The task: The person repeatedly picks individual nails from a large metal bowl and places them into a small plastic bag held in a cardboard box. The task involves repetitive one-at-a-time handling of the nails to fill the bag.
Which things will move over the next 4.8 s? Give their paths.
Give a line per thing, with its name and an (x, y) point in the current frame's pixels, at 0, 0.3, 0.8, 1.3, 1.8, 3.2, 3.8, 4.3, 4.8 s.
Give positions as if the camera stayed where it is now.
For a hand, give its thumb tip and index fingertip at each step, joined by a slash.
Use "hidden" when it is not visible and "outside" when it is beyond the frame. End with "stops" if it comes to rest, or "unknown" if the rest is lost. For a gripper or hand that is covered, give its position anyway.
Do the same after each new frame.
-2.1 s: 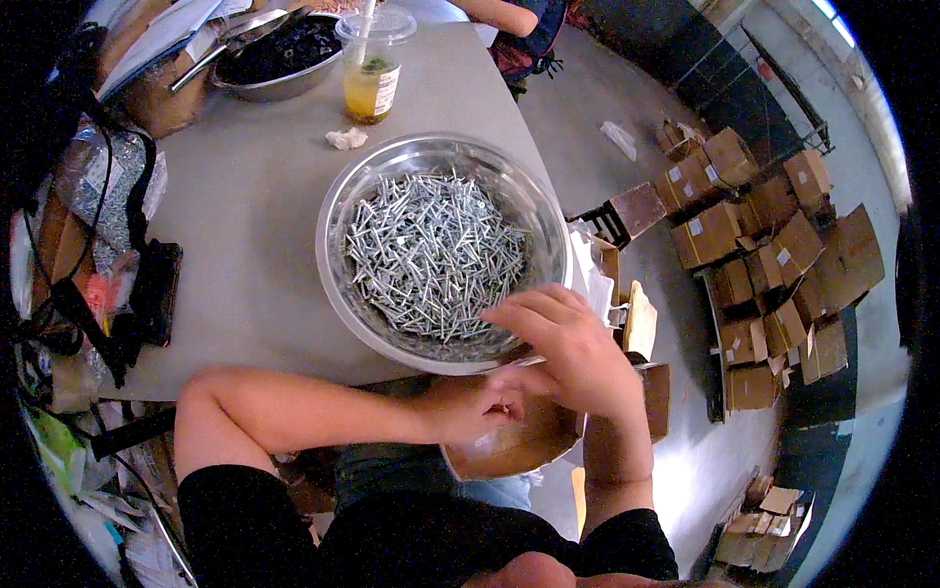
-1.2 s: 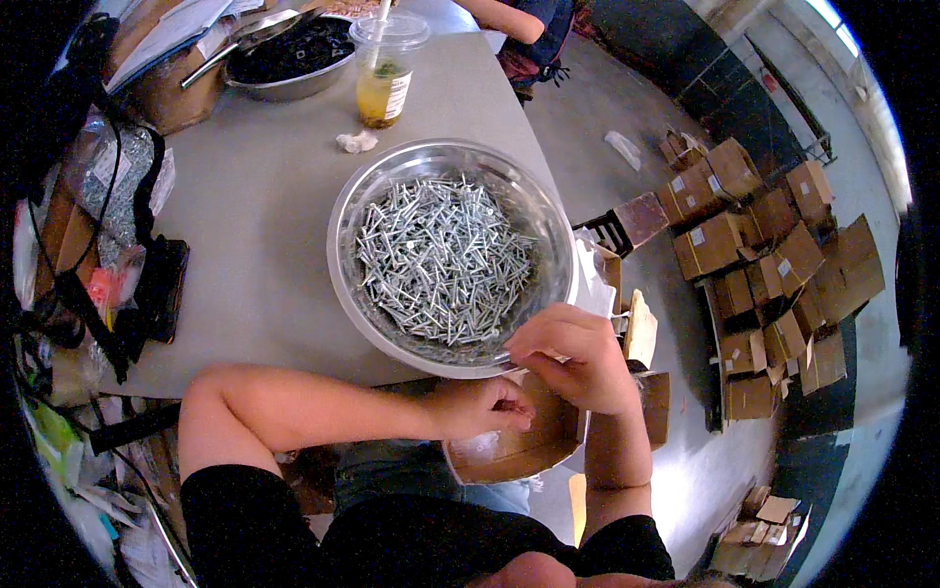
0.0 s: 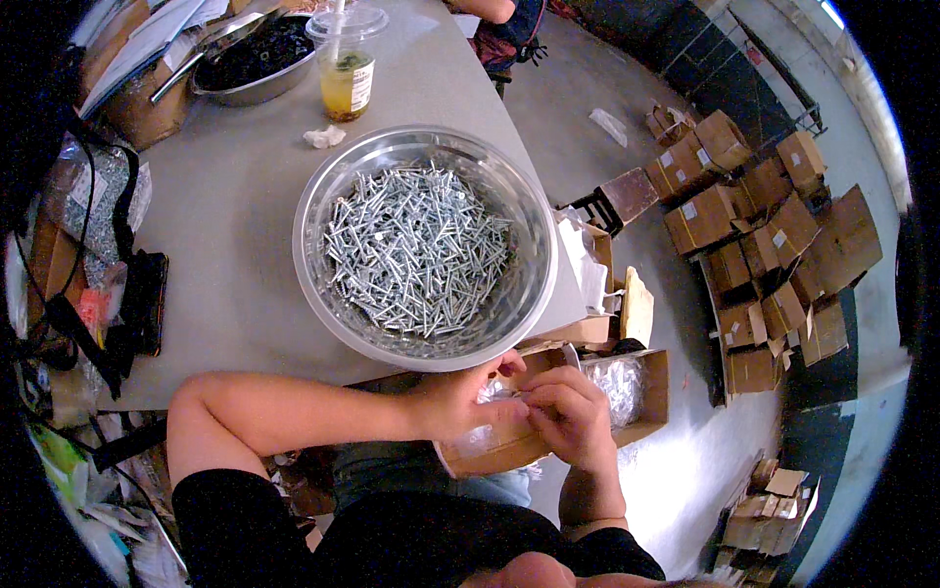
small clear plastic bag: (499, 394) (497, 400) (604, 391) hidden hidden hidden hidden hidden hidden
pinch of silver nails: hidden hidden hidden hidden hidden (461, 349) (522, 387) (490, 407) (488, 412)
left hand: (526, 414)/(520, 390) (509, 404)/(506, 398) (508, 401)/(511, 386) (502, 407)/(506, 391) (501, 408)/(503, 389) (514, 425)/(512, 417) (525, 422)/(516, 401) (519, 447)/(527, 411) (518, 404)/(516, 380)
right hand: (526, 410)/(529, 400) (521, 407)/(528, 398) (593, 393)/(604, 381) (500, 410)/(499, 385) (505, 411)/(512, 401) (499, 368)/(477, 347) (539, 391)/(532, 372) (496, 416)/(499, 395) (525, 398)/(533, 388)

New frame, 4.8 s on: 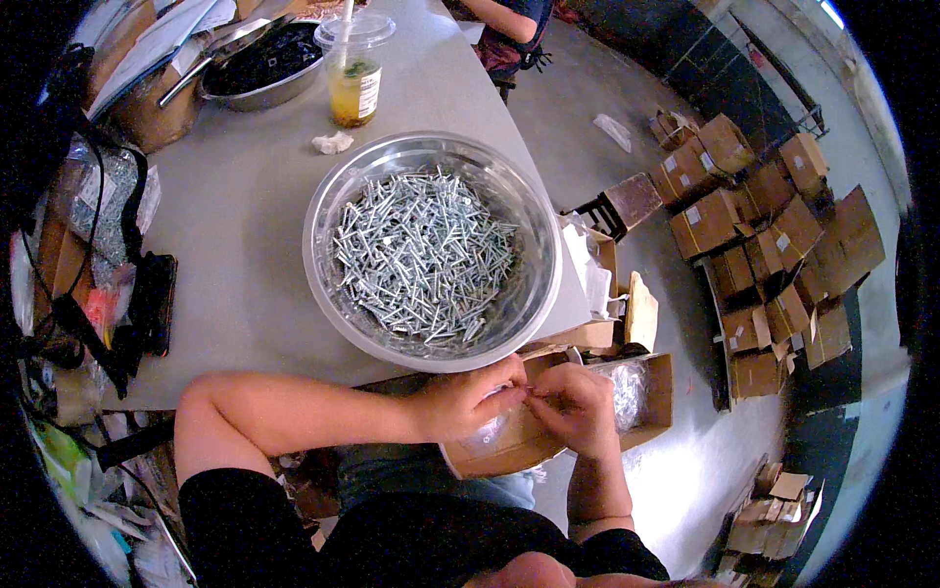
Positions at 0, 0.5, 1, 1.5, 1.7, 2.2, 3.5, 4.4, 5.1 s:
small clear plastic bag: (502, 394) (502, 404) (498, 418) hidden hidden hidden hidden hidden hidden
pinch of silver nails: hidden hidden hidden hidden hidden hidden (515, 336) (498, 417) (538, 410)
left hand: (523, 405)/(521, 383) (514, 407)/(510, 402) (509, 405)/(504, 397) (514, 400)/(513, 386) (510, 407)/(510, 390) (506, 421)/(508, 404) (522, 424)/(511, 418) (519, 452)/(510, 424) (512, 406)/(509, 399)
right hand: (530, 400)/(538, 390) (521, 411)/(528, 402) (513, 411)/(519, 403) (542, 417)/(549, 399) (486, 431)/(486, 406) (506, 428)/(518, 403) (527, 345)/(525, 326) (509, 429)/(511, 408) (522, 410)/(531, 400)

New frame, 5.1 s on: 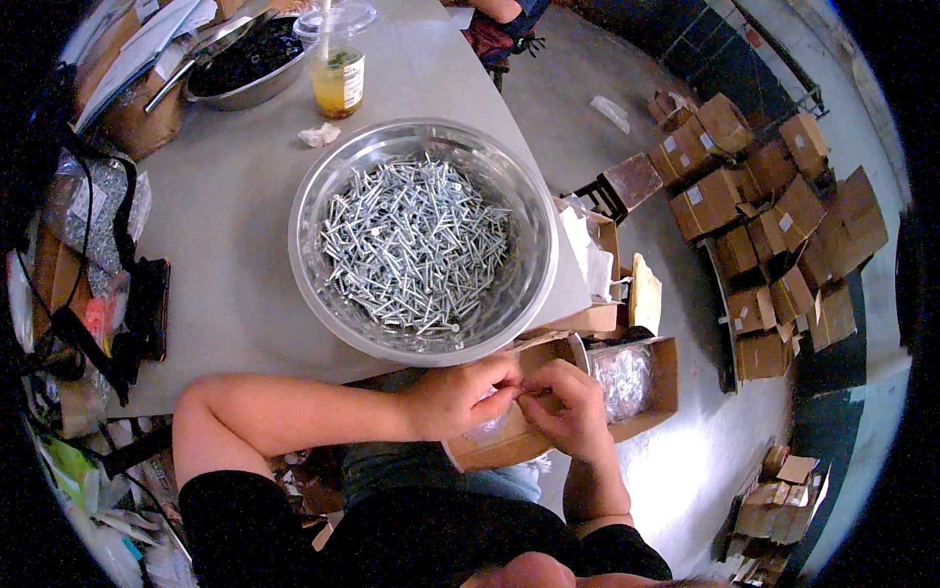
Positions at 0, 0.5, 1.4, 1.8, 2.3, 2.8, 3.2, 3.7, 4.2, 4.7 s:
small clear plastic bag: (501, 394) (565, 390) hidden hidden hidden hidden hidden hidden hidden hidden
small clear plastic bag: hidden hidden (506, 400) (503, 408) (495, 404) (494, 396) (503, 384) (494, 393) (503, 380) (517, 392)
pinch of silver nails: (539, 400) (561, 394) hidden hidden hidden hidden hidden hidden hidden hidden
pinch of silver nails: hidden hidden hidden hidden (438, 329) (447, 344) (481, 360) (492, 394) hidden hidden
left hand: (512, 397)/(508, 389) (514, 391)/(510, 384) (502, 409)/(502, 397) (512, 415)/(513, 396) (511, 415)/(506, 407) (515, 416)/(509, 402) (527, 406)/(518, 388) (524, 438)/(543, 375) (520, 385)/(523, 367) (513, 384)/(508, 385)
right hand: (523, 401)/(531, 390) (586, 392)/(594, 394) (510, 410)/(525, 395) (482, 374)/(476, 318) (456, 372)/(448, 325) (483, 369)/(467, 346) (519, 378)/(500, 363) (512, 409)/(504, 388) (533, 388)/(540, 375) (539, 406)/(550, 402)

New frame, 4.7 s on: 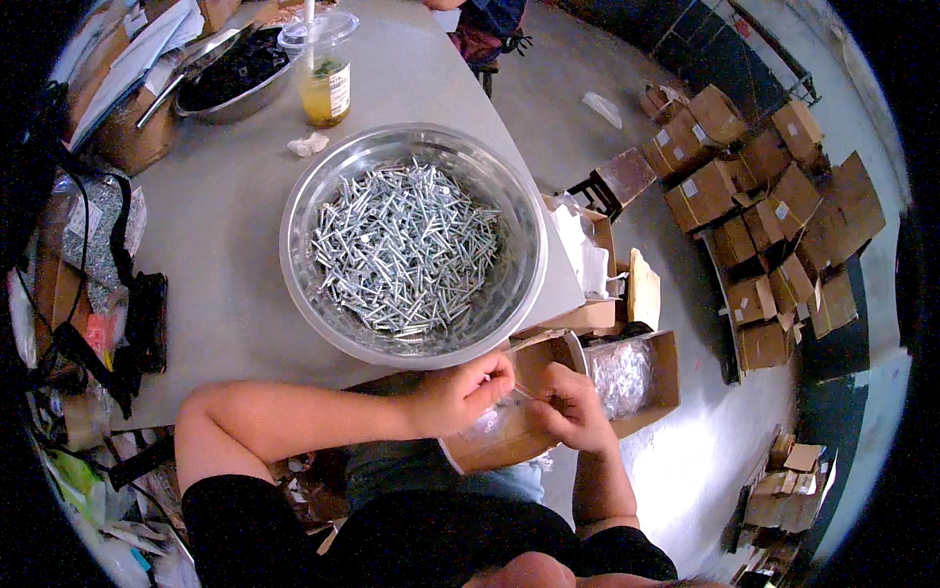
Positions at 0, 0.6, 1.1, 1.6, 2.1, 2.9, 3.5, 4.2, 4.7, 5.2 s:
small clear plastic bag: (514, 392) (534, 392) hidden hidden hidden hidden hidden hidden hidden hidden
pinch of silver nails: hidden hidden hidden hidden hidden (472, 331) (506, 291) (499, 305) (498, 377) (485, 405)
left hand: (508, 385)/(504, 386) (508, 395)/(507, 386) (501, 395)/(503, 381) (497, 411)/(497, 394) (506, 419)/(500, 411) (509, 410)/(500, 404) (519, 410)/(512, 404) (522, 422)/(501, 405) (521, 418)/(512, 397) (513, 446)/(531, 394)
right hand: (537, 406)/(548, 401) (556, 397)/(565, 392) (489, 410)/(481, 391) (501, 409)/(509, 390) (474, 371)/(472, 318) (508, 344)/(491, 326) (523, 300)/(524, 287) (523, 307)/(516, 294) (510, 377)/(510, 361) (503, 414)/(500, 396)

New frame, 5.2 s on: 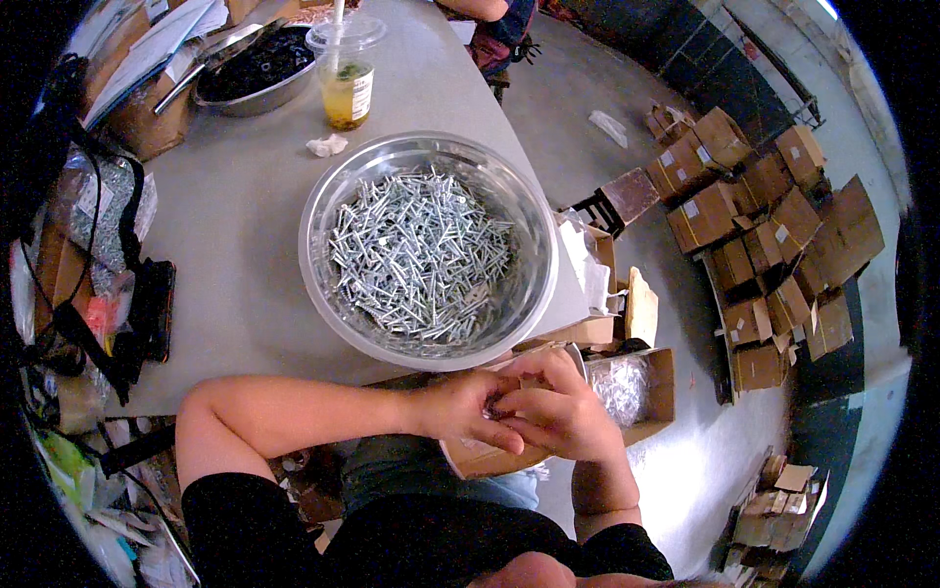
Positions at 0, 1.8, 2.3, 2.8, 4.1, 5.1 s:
pinch of silver nails: hidden hidden hidden (472, 349) (489, 411) (487, 399)
left hand: (515, 451)/(534, 403) (500, 413)/(499, 397) (504, 413)/(508, 402) (517, 413)/(520, 396) (514, 444)/(515, 416) (515, 403)/(512, 397)
right hand: (508, 420)/(507, 401) (508, 423)/(509, 413) (532, 380)/(534, 357) (492, 371)/(477, 346) (516, 421)/(507, 407) (520, 410)/(530, 398)

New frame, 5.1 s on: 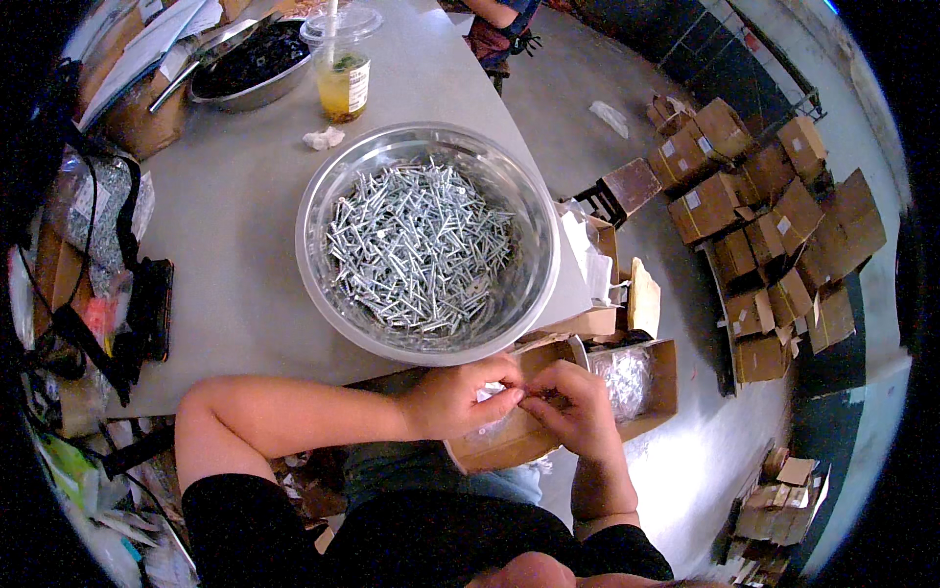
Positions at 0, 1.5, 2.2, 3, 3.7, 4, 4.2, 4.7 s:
small clear plastic bag: hidden (505, 411) (500, 411) (501, 397) (497, 393) (499, 399) (504, 402) (496, 411)
pinch of silver nails: hidden hidden hidden (484, 296) (519, 334) (520, 401) (514, 394) hidden
left hand: (517, 397)/(514, 391) (499, 418)/(514, 402) (505, 408)/(510, 398) (520, 408)/(507, 403) (522, 413)/(513, 401) (524, 426)/(509, 403) (520, 430)/(516, 400) (524, 444)/(523, 407)
right hand: (522, 403)/(532, 391) (519, 416)/(519, 409) (461, 380)/(458, 328) (512, 305)/(503, 292) (536, 342)/(538, 325) (537, 403)/(539, 388) (527, 400)/(530, 386) (518, 428)/(514, 404)

